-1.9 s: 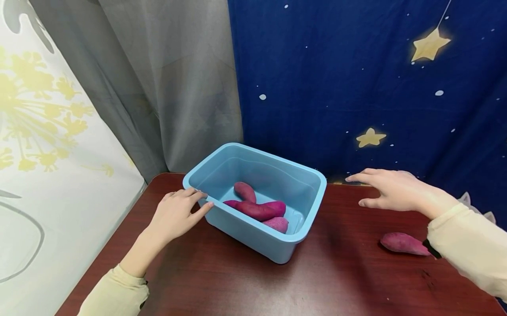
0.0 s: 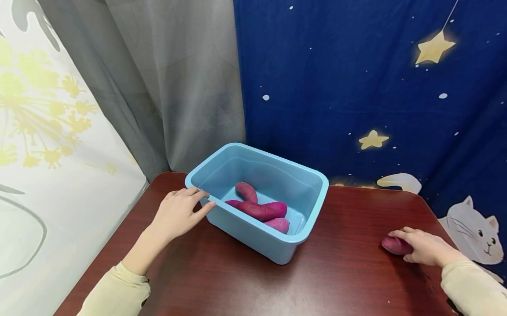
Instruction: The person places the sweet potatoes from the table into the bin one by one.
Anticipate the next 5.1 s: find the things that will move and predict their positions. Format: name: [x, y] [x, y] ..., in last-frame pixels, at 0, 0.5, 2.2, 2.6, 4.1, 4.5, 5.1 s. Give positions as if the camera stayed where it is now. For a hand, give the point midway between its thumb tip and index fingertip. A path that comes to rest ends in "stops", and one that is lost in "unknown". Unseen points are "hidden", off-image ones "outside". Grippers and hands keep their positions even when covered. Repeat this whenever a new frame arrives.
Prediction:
purple-red sweet potato: [402, 247] [400, 245] [393, 235] [390, 226] [384, 199] [382, 189] [372, 176]
right hand: [394, 250] [392, 247] [383, 237] [379, 226] [376, 199] [376, 189] [366, 175]

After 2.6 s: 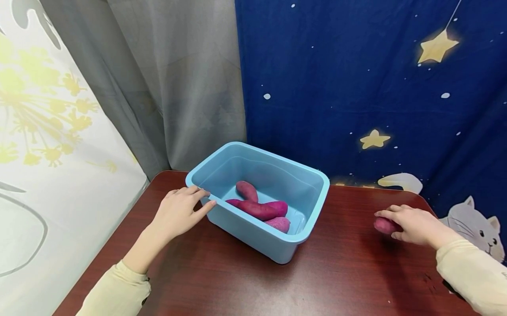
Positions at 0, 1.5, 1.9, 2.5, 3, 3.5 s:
purple-red sweet potato: [391, 226] [386, 199] [385, 190] [375, 176] [368, 169] [353, 163]
right hand: [381, 226] [378, 199] [377, 189] [368, 175] [361, 169] [344, 162]

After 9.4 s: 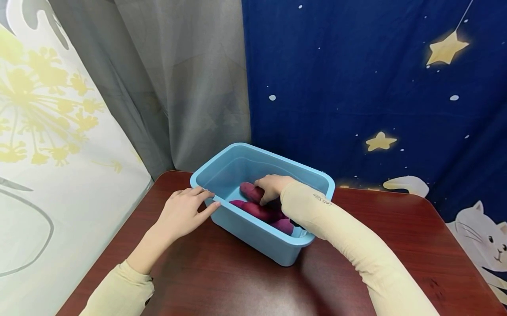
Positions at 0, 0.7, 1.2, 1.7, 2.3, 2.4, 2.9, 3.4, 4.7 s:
right hand: [252, 196] [253, 194] [253, 190] [248, 183] [242, 186] [243, 188] [251, 196] [273, 194] unknown

